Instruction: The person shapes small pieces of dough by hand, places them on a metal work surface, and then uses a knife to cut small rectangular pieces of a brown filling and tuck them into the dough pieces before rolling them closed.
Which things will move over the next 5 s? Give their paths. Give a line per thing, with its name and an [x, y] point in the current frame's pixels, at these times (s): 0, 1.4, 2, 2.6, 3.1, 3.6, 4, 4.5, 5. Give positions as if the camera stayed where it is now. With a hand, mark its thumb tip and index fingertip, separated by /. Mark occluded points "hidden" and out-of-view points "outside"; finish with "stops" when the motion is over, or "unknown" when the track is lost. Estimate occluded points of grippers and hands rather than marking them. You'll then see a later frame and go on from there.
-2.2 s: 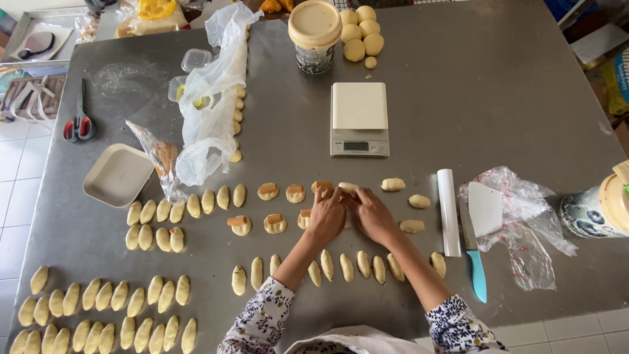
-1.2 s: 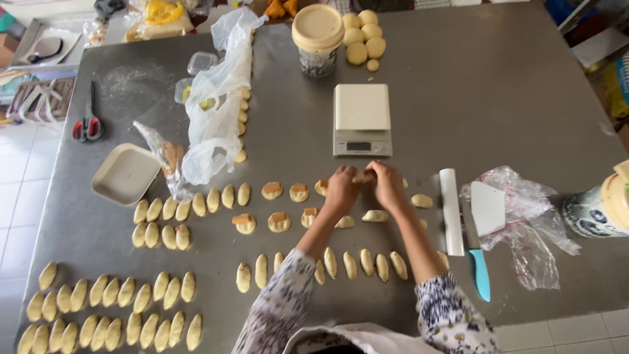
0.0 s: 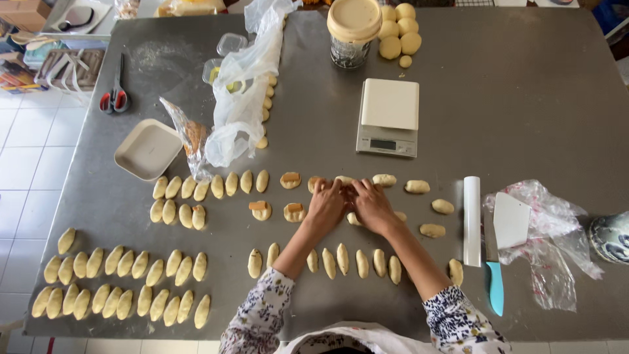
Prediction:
small filled dough piece: [329, 217] [329, 217] [328, 220] [326, 227] [325, 242] [320, 225] stops
small filled dough piece: [294, 212] [294, 212] [294, 212] [294, 212] [294, 212] [294, 212] [296, 225] [291, 225] [290, 234]
left hand: [348, 204]/[345, 197] [340, 200]/[339, 187] [326, 223]/[321, 215] [317, 228]/[314, 216] [325, 242]/[323, 232] [291, 216]/[289, 206] [300, 226]/[297, 220] [290, 238]/[292, 228] [289, 239]/[284, 225]
right hand: [358, 206]/[355, 204] [349, 199]/[351, 186] [330, 224]/[330, 214] [337, 228]/[337, 218] [336, 240]/[333, 233] [321, 214]/[322, 208] [307, 224]/[307, 218] [304, 238]/[303, 233] [296, 240]/[296, 226]

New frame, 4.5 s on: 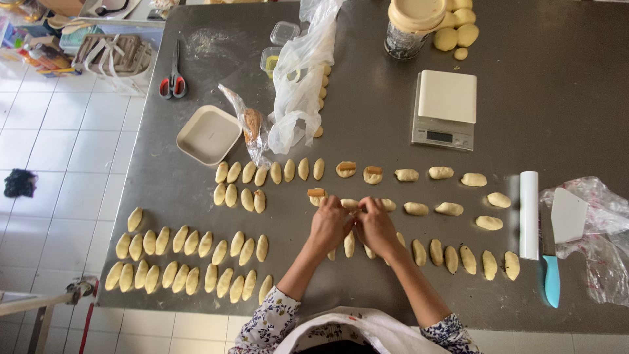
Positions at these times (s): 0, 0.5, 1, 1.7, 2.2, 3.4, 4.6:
small filled dough piece: [316, 196] [316, 196] [316, 197] [317, 199] [313, 201] [323, 212] [323, 212]
small filled dough piece: [346, 169] [346, 169] [346, 169] [346, 169] [346, 169] [348, 171] [346, 182]
left hand: [347, 217]/[349, 208] [343, 219]/[338, 206] [338, 203]/[334, 187] [312, 201]/[314, 197] [307, 189]/[302, 192] [341, 173]/[348, 163] [343, 188]/[339, 171]
right hand: [359, 218]/[357, 213] [351, 220]/[351, 207] [352, 202]/[347, 187] [329, 198]/[325, 197] [322, 194]/[323, 188] [355, 164]/[351, 164] [352, 189]/[352, 178]

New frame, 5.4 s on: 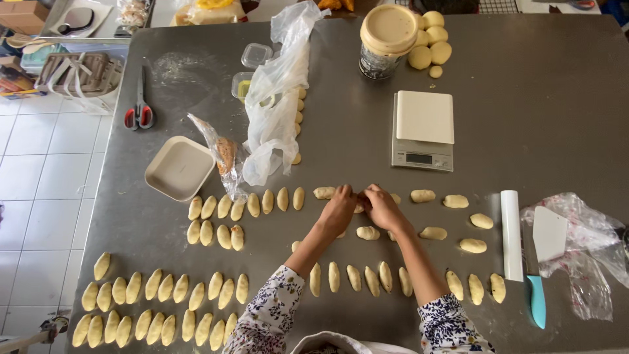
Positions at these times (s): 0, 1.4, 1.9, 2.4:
small filled dough piece: [394, 198] hidden [384, 203] [403, 210]
small filled dough piece: [359, 204] [359, 200] [342, 195] [342, 195]
left hand: [342, 213]/[346, 205] [357, 206]/[351, 197] [378, 210]/[384, 204] [426, 254]/[427, 233]
right hand: [367, 202]/[361, 198] [367, 204]/[364, 193] [391, 207]/[385, 193] [491, 287]/[499, 276]

